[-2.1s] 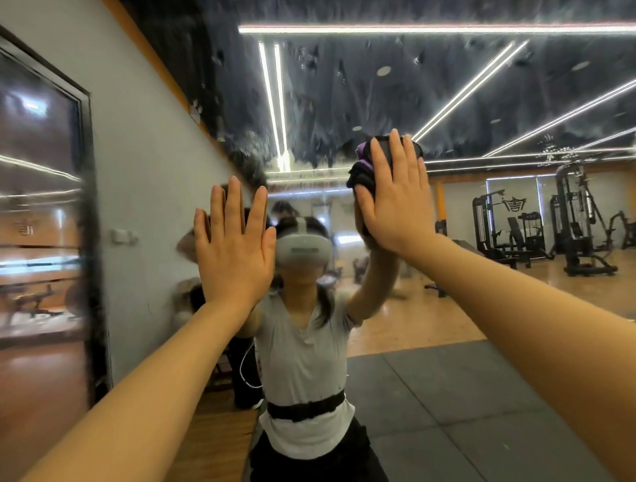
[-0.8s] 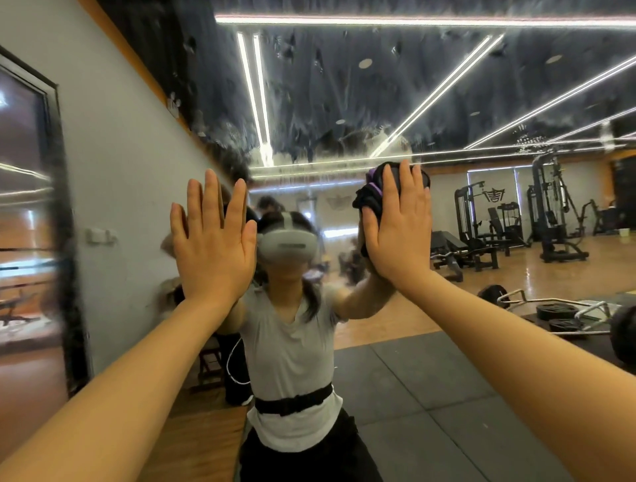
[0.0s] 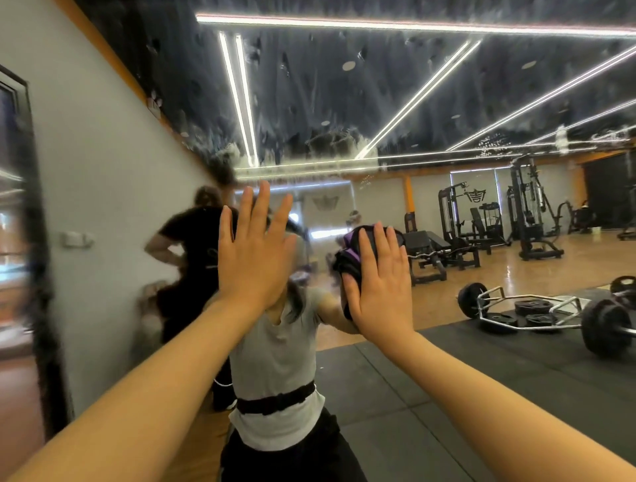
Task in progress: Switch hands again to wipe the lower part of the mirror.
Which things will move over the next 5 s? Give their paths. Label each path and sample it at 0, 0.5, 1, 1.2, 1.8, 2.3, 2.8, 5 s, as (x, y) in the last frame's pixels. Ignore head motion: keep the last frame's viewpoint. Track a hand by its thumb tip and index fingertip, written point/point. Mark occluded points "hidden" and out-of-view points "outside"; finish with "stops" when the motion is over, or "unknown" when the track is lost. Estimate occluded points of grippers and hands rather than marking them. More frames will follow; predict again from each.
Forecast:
black and purple cloth: (366, 254) (372, 173) (370, 208) (368, 177) (368, 198) (370, 221) (371, 242) (476, 159)
left hand: (288, 233)/(279, 191) (292, 235)/(282, 193) (293, 234)/(281, 192) (292, 234)/(281, 193) (291, 235)/(281, 192) (292, 233)/(282, 193) (293, 234)/(284, 193) (342, 221)/(311, 193)
right hand: (347, 268)/(365, 228) (358, 181)/(372, 148) (356, 218)/(367, 184) (355, 184)/(369, 150) (341, 211)/(356, 175) (349, 232)/(361, 199) (354, 253)/(364, 219) (459, 176)/(454, 140)

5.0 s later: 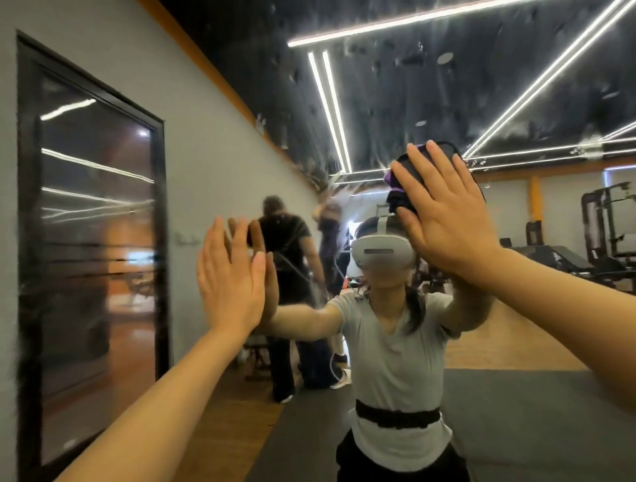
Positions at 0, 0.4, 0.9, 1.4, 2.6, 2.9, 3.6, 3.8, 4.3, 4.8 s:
black and purple cloth: (425, 181) (395, 173) (325, 188) (337, 220) (365, 212) (365, 252) (380, 278) (381, 252) (411, 198) (427, 273)
left hand: (254, 250)/(236, 220) (252, 258)/(233, 225) (253, 261)/(236, 225) (255, 261)/(236, 226) (254, 260)/(237, 225) (255, 261)/(238, 225) (253, 262)/(236, 227) (254, 262)/(237, 227) (254, 263)/(237, 228) (288, 272)/(266, 232)
right hand: (398, 202)/(399, 159) (375, 194)/(375, 155) (302, 206)/(306, 169) (316, 250)/(316, 207) (346, 239)/(344, 195) (356, 283)/(340, 240) (368, 310)/(348, 267) (374, 283)/(356, 240) (395, 224)/(396, 177) (412, 301)/(402, 250)

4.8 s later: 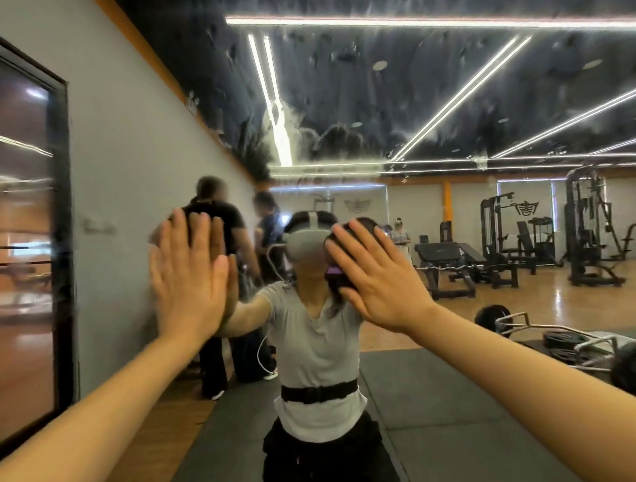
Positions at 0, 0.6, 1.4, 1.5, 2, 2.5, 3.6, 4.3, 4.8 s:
black and purple cloth: (354, 256) (383, 206) (410, 159) (410, 174) (412, 252) (423, 147) (441, 165) (443, 228) (469, 161)
left hand: (220, 255)/(196, 213) (297, 245)/(285, 206) (317, 242)/(305, 203) (317, 242)/(306, 203) (317, 242)/(305, 203) (316, 241)/(304, 203) (316, 242)/(305, 202) (394, 217)/(394, 177) (392, 216)/(396, 175)
right hand: (340, 282)/(332, 235) (362, 230)/(373, 184) (391, 172)/(404, 132) (391, 188)/(406, 147) (395, 271)/(404, 228) (403, 159)/(420, 119) (420, 175)/(443, 140) (423, 242)/(445, 204) (453, 170)/(478, 136)

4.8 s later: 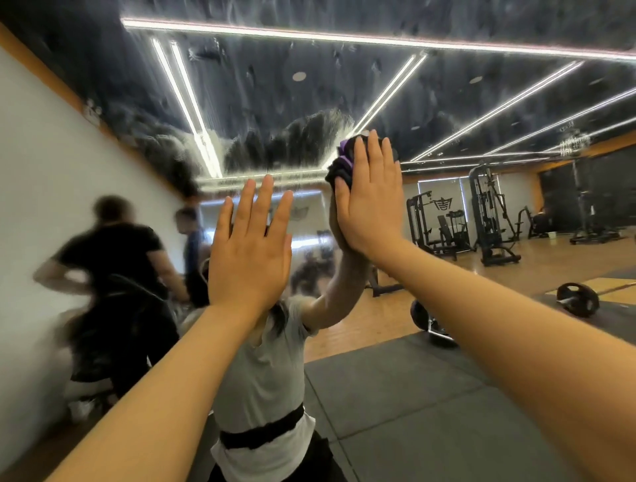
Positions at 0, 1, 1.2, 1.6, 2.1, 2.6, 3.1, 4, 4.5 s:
black and purple cloth: (356, 165) (358, 163) (366, 237) (372, 240) (387, 204) (395, 244) (382, 170) (382, 243) (390, 244)
right hand: (341, 175)/(362, 139) (347, 173)/(366, 138) (351, 253)/(367, 212) (360, 256)/(374, 216) (375, 218)/(394, 182) (383, 256)/(393, 217) (362, 175)/(392, 149) (371, 256)/(393, 220) (381, 255)/(394, 218)

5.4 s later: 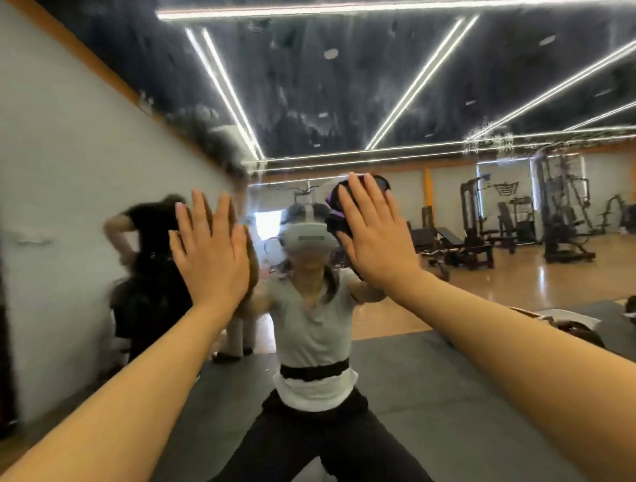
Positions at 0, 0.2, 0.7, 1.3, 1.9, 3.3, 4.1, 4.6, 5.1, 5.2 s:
black and purple cloth: (356, 205) (357, 206) (361, 211) (320, 172) (273, 198) (268, 263) (317, 180) (318, 251) (353, 187) (358, 214)
left hand: (235, 225)/(219, 195) (231, 224)/(216, 196) (212, 224)/(200, 187) (206, 224)/(192, 188) stops
right hand: (340, 228)/(345, 188) (343, 233)/(344, 192) (345, 236)/(345, 193) (303, 197)/(301, 158) (267, 228)/(258, 188) (260, 292)/(238, 259) (302, 207)/(306, 160) (318, 277)/(297, 236) (338, 205)/(349, 162) (343, 235)/(351, 191)

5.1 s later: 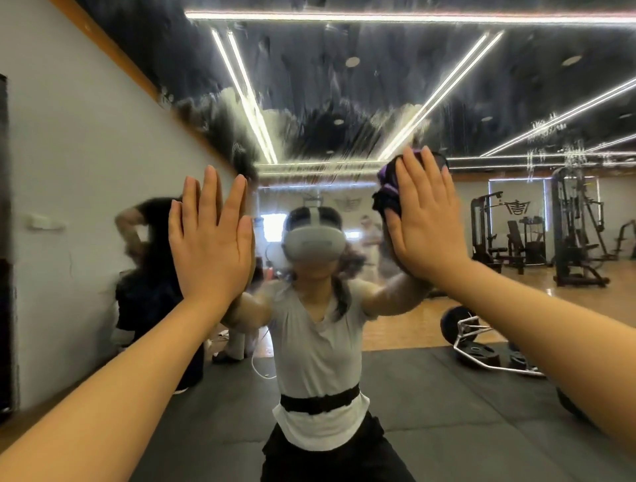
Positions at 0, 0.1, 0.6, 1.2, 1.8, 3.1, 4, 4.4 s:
black and purple cloth: (405, 185) (409, 216) (421, 279) (433, 158) (441, 240) (478, 267) (493, 202) (496, 270)
left hand: (242, 215)/(231, 176) (242, 215)/(231, 176) (331, 215)/(333, 176) (345, 214)/(343, 173) stops
right hand: (387, 204)/(401, 158) (391, 237)/(402, 189) (405, 301)/(417, 251) (418, 166)/(439, 122) (420, 259)/(439, 213) (462, 280)/(484, 239) (478, 216)/(500, 179) (481, 282)/(506, 241)

